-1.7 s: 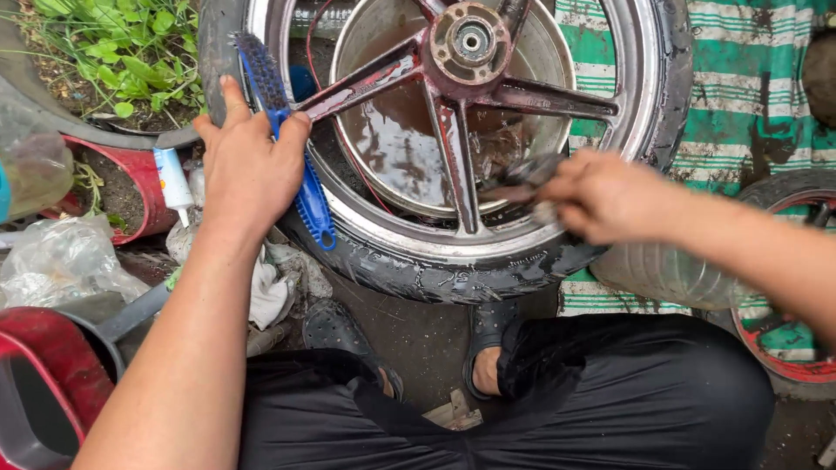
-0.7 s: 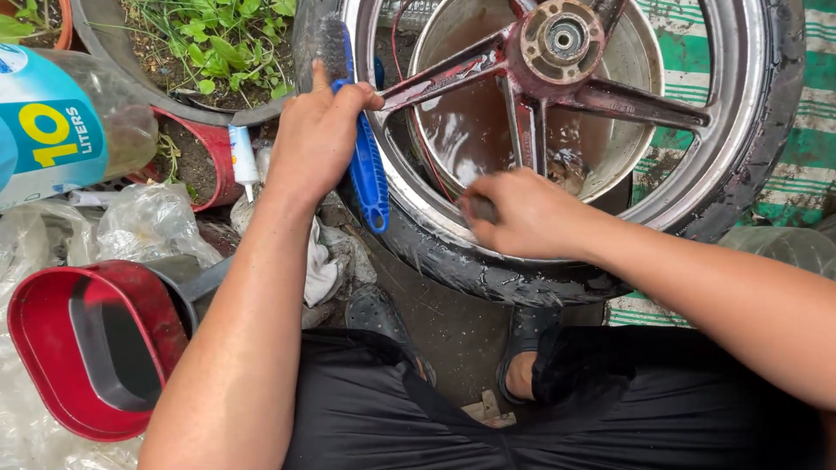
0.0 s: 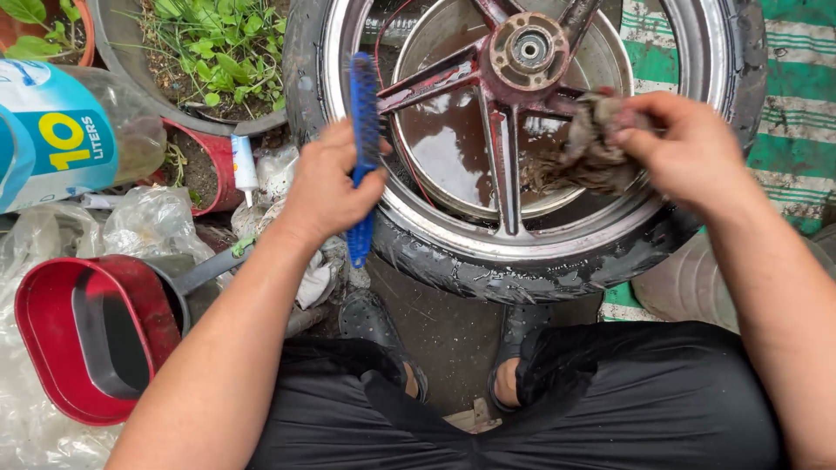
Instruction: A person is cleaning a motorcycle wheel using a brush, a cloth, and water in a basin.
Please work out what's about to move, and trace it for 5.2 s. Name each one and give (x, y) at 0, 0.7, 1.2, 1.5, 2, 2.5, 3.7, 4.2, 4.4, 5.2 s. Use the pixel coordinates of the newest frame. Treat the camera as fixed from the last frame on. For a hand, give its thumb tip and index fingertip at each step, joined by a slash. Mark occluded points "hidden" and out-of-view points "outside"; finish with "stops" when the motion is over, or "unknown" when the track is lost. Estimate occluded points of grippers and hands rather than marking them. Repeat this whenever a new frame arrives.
blue scrub brush: (364, 157) (493, 199) (490, 174) (404, 152) (319, 124) (336, 124) (455, 142) (437, 131) (421, 137) (308, 102)
dirty brown cloth: (588, 146) (523, 171) (522, 178) (530, 200) (387, 142) (406, 166) (514, 159) (475, 128) (475, 149) (371, 82)
motorcycle wheel with silver rim and dark red spokes: (529, 54) (529, 54) (529, 54) (529, 54) (544, 45) (549, 50) (562, 51) (569, 46) stops
left hand: (380, 166)/(386, 158) (513, 197)/(501, 202) (520, 158)/(524, 173) (438, 139)/(436, 160) (317, 93)/(359, 68) (335, 103)/(374, 80) (476, 117)/(488, 141) (463, 127)/(464, 136) (446, 125)/(463, 137) (308, 79)/(345, 44)
right hand: (625, 136)/(622, 117) (513, 135)/(511, 145) (524, 210)/(521, 149) (565, 207)/(559, 190) (389, 156)/(387, 143) (423, 173)/(421, 165) (510, 149)/(503, 141) (515, 164)/(521, 120) (462, 181)/(454, 116) (375, 84)/(374, 76)

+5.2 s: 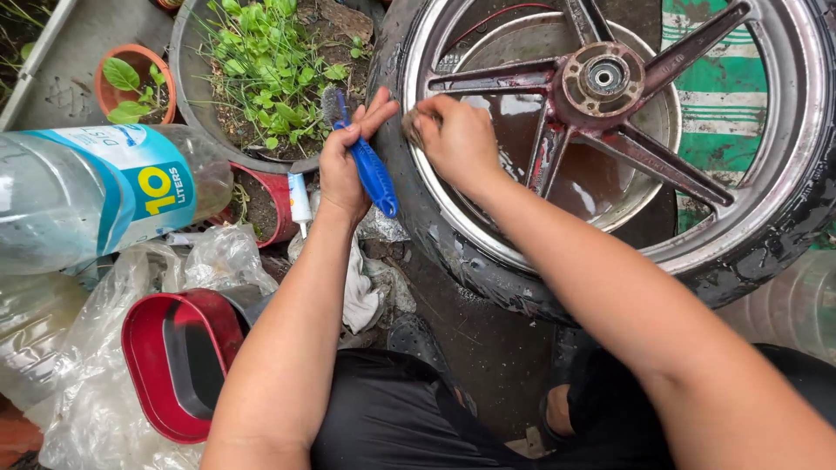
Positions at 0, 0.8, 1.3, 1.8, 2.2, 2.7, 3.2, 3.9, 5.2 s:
blue scrub brush: (358, 150) (373, 166) (367, 162) (370, 148) (449, 107) (437, 147) (490, 180) (464, 148) (362, 129)
dirty brown cloth: (414, 127) (425, 132) (417, 146) (469, 184) (521, 208) (517, 206) (556, 154) (517, 175) (405, 120)
motorcycle wheel with silver rim and dark red spokes: (604, 81) (597, 79) (605, 89) (606, 87) (605, 89) (580, 84) (568, 70) (577, 70) (579, 66)
left hand: (358, 130)/(390, 96) (376, 152)/(392, 123) (367, 145)/(395, 125) (371, 128)/(398, 110) (464, 109)/(474, 102) (458, 150)/(468, 131) (498, 166)/(521, 172) (473, 124)/(493, 150) (372, 113)/(399, 105)
right hand: (418, 128)/(416, 121) (426, 142)/(423, 135) (424, 145)/(422, 141) (473, 217)/(470, 205) (546, 209)/(553, 193) (527, 200)/(540, 181) (560, 163)/(571, 155) (507, 207)/(504, 144) (412, 143)/(412, 130)

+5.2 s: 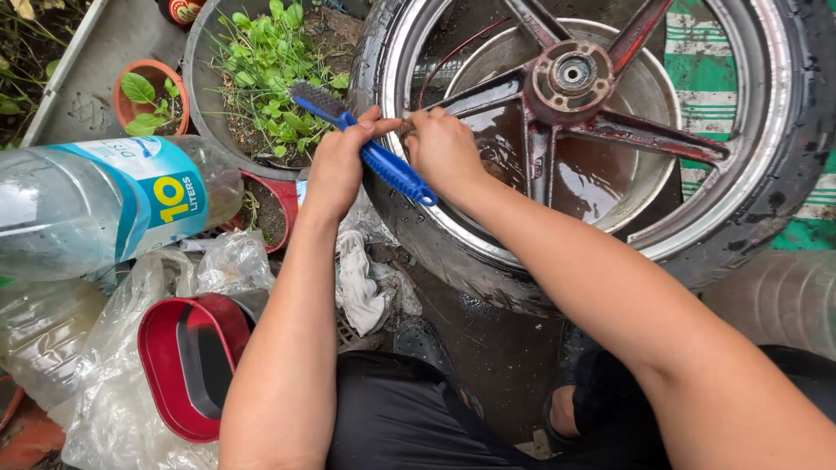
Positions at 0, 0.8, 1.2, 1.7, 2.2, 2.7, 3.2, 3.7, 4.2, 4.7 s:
blue scrub brush: (363, 141) (462, 170) (473, 182) (498, 162) (465, 173) (484, 169) (400, 146) (342, 135) (350, 137) (352, 134)
dirty brown cloth: (408, 131) (537, 208) (589, 187) hidden hidden hidden (518, 210) (404, 103) (422, 153) (427, 167)
motorcycle wheel with silver rim and dark red spokes: (572, 77) (568, 77) (580, 84) (580, 84) (580, 84) (580, 84) (580, 84) (582, 83) stops
left hand: (372, 126)/(399, 118) (486, 173)/(457, 180) (494, 162)/(523, 182) (507, 146)/(521, 162) (479, 161)/(501, 175) (500, 159)/(502, 164) (415, 134)/(446, 149) (341, 117)/(381, 105) (346, 117)/(385, 110) (350, 114)/(388, 98)
right hand: (414, 153)/(414, 140) (546, 209)/(547, 203) (611, 190)/(617, 177) (533, 216)/(543, 213) (555, 229)/(548, 221) (534, 201)/(535, 192) (529, 241)/(525, 194) (414, 120)/(421, 110) (439, 157)/(437, 155) (440, 180)/(446, 178)

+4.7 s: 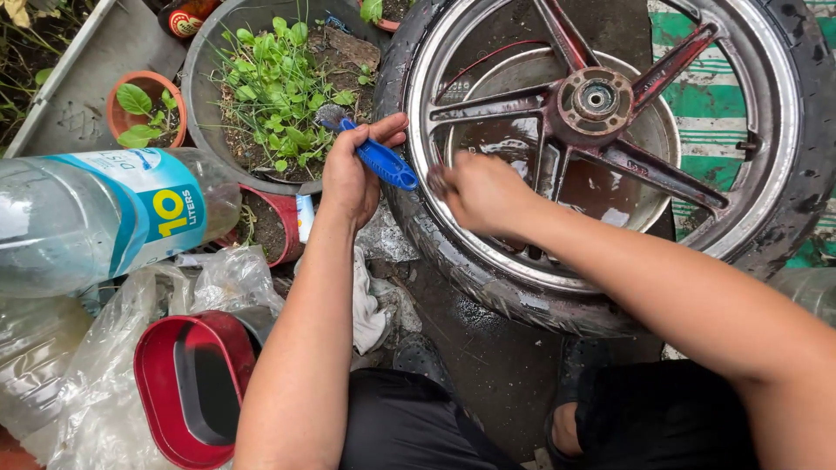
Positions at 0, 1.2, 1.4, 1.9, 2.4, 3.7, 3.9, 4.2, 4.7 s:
blue scrub brush: (366, 148) (378, 141) (429, 118) (459, 118) (487, 187) (433, 167) (365, 152) (358, 151) (365, 151)
dirty brown cloth: (439, 181) (431, 156) (497, 218) (497, 207) hidden (551, 228) (534, 272) hidden hidden
motorcycle wheel with silver rim and dark red spokes: (594, 102) (588, 95) (586, 99) (568, 104) (571, 107) (599, 118) (599, 118) (596, 119) (603, 119)
left hand: (366, 128)/(402, 114) (384, 123)/(410, 108) (448, 112)/(460, 105) (479, 124)/(470, 126) (504, 175)/(519, 178) (457, 159)/(468, 178) (388, 144)/(403, 153) (358, 136)/(392, 135) (369, 140)/(398, 122)
right hand: (452, 194)/(457, 193) (434, 175)/(436, 161) (510, 240)/(505, 224) (508, 217)/(517, 200) (562, 205)/(561, 194) (557, 253)/(549, 213) (546, 283)/(519, 268) (420, 170)/(421, 158) (442, 199)/(439, 194)

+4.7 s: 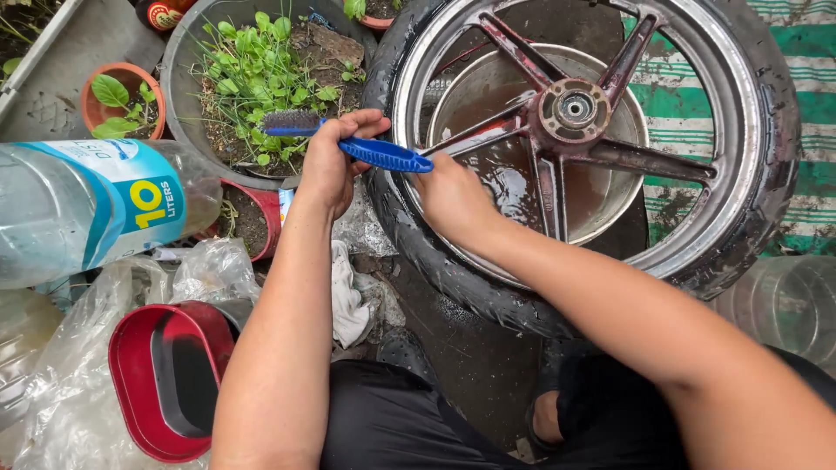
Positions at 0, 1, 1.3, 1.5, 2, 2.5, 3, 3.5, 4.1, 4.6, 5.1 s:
blue scrub brush: (347, 141) (604, 110) outside outside (745, 103) (712, 196) (686, 193) (671, 183) (604, 172) (584, 177) (612, 174)
dirty brown cloth: hidden (505, 209) (471, 219) (462, 229) (473, 199) stops
motorcycle wheel with silver rim and dark red spokes: (575, 111) (576, 111) (600, 104) (603, 104) (576, 113) (555, 105) (560, 105) (562, 100) stops
left hand: (352, 129)/(380, 113) (509, 204)/(517, 194) (480, 185)/(470, 179) (480, 175)/(474, 178) (498, 169)/(451, 187) (450, 155)/(425, 121) (454, 149)/(422, 110) (462, 157)/(433, 114) (466, 160)/(435, 116) (462, 167)/(431, 115) (451, 157)/(423, 105)
right hand: (424, 190)/(421, 185) (633, 182)/(622, 143) (810, 106)/(809, 85) (812, 92)/(825, 88) (779, 135)/(766, 132) (732, 217)/(735, 202) (706, 218)/(718, 200) (682, 205)/(697, 190) (621, 195)/(632, 173) (605, 195)/(617, 178) (626, 192)/(653, 191)

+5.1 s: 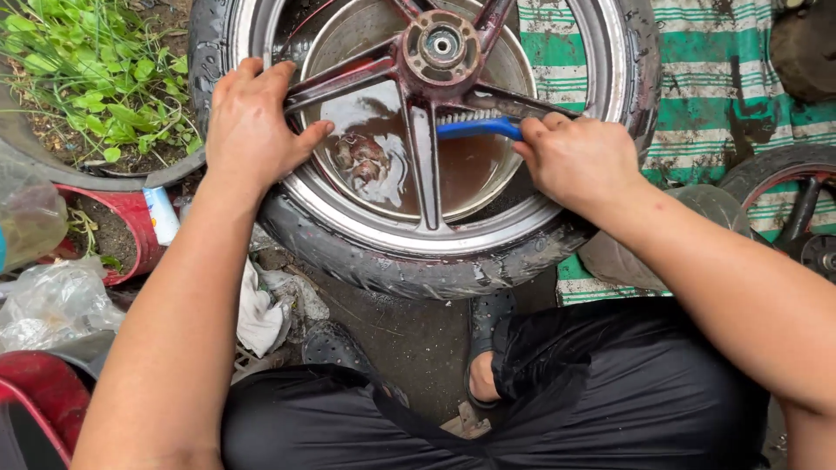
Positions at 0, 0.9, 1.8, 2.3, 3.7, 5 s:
blue scrub brush: (507, 127) (531, 119) (539, 121) (521, 119) (528, 106) (601, 159)
motorcycle wheel with silver rim and dark red spokes: (440, 48) (426, 50) stops
left hand: (332, 127)/(287, 67) (307, 99)/(273, 55) stops
right hand: (522, 145)/(548, 141) (563, 131)/(551, 113) (564, 120)/(556, 121) (531, 114)/(563, 133) (542, 116)/(579, 117) (631, 156)/(615, 140)

